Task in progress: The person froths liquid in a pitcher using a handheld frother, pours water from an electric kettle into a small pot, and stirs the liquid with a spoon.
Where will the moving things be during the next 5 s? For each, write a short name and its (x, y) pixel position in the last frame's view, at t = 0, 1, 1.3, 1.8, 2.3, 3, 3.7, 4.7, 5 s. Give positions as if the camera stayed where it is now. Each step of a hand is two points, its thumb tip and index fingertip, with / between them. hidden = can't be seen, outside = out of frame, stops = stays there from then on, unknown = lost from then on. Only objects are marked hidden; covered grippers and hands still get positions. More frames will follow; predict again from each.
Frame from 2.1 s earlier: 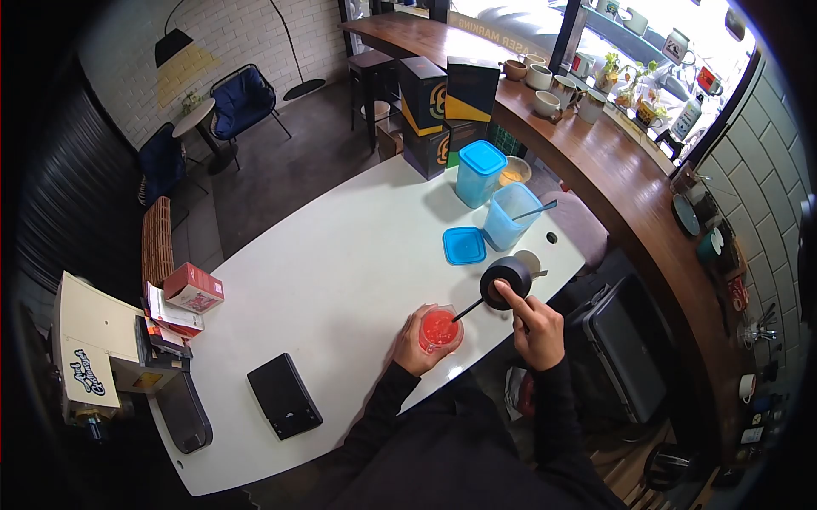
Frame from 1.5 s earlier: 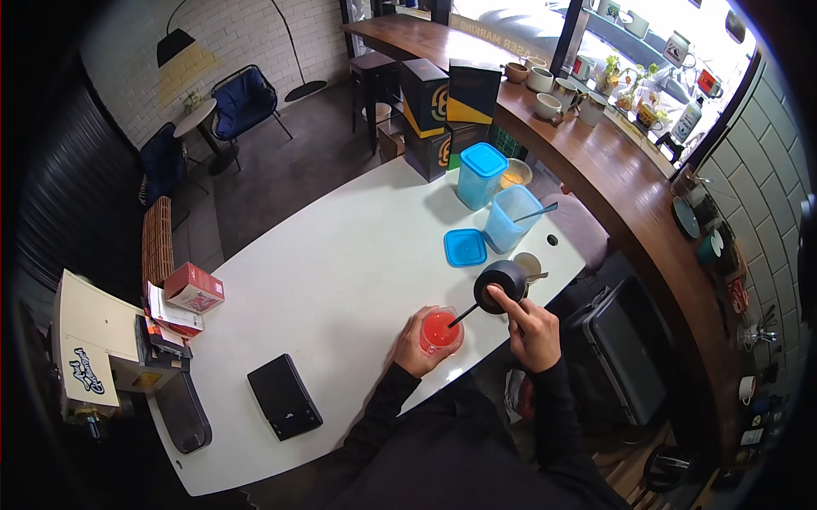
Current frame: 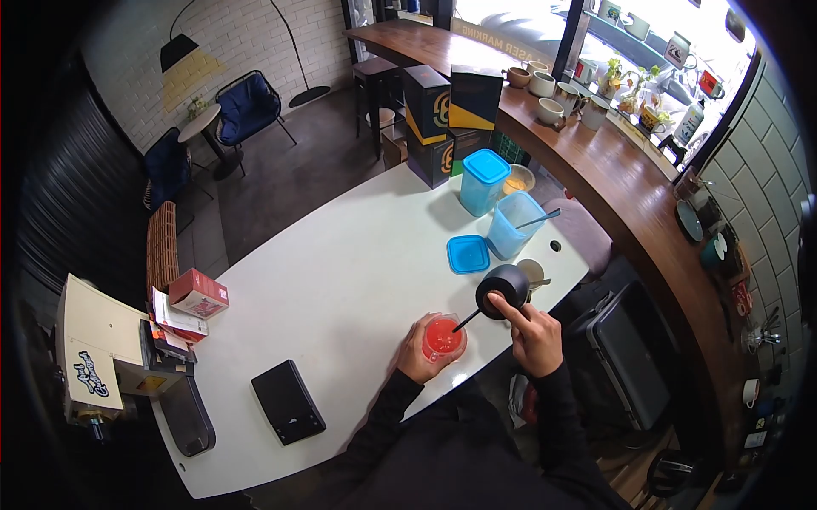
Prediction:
right hand: (520, 326)/(494, 292) (518, 325)/(491, 294) (518, 325)/(491, 294) (518, 325)/(488, 296) (518, 325)/(486, 298) (520, 320)/(486, 298) (519, 325)/(482, 305) (523, 322)/(484, 305) (519, 326)/(479, 310)

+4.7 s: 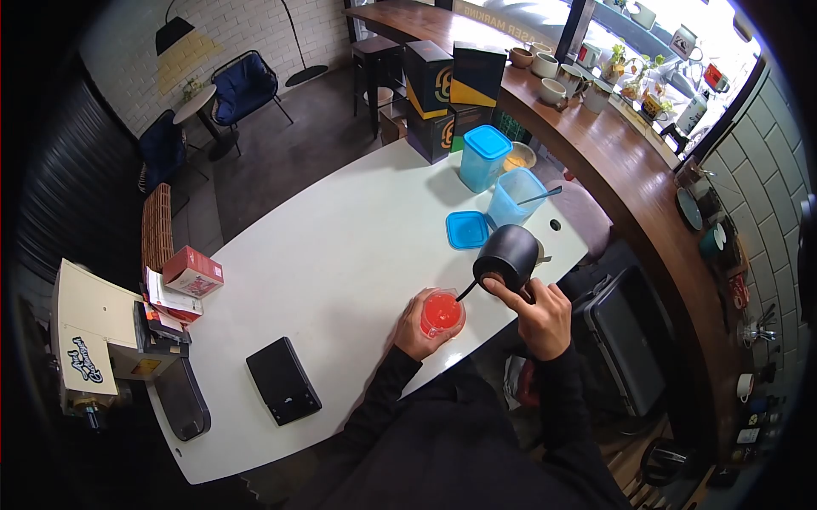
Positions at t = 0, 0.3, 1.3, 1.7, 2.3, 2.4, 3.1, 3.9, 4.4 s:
black gooseneck kettle: (507, 258) (501, 261) (498, 262) (493, 267) (487, 276) (484, 281) (510, 292) (505, 294) (502, 292)
left hand: (458, 330)/(437, 292) (457, 330)/(437, 290) (457, 331)/(436, 292) (458, 330)/(438, 291) (459, 327)/(438, 291) (459, 328)/(437, 290) (457, 329)/(435, 289) (457, 329)/(438, 290) (446, 318)/(423, 280)
right hand: (524, 297)/(486, 277) (520, 301)/(481, 283) (514, 304)/(476, 287) (512, 307)/(473, 291) (505, 315)/(465, 303) (504, 317)/(464, 304) (517, 319)/(528, 278) (507, 316)/(523, 279) (501, 314)/(517, 278)

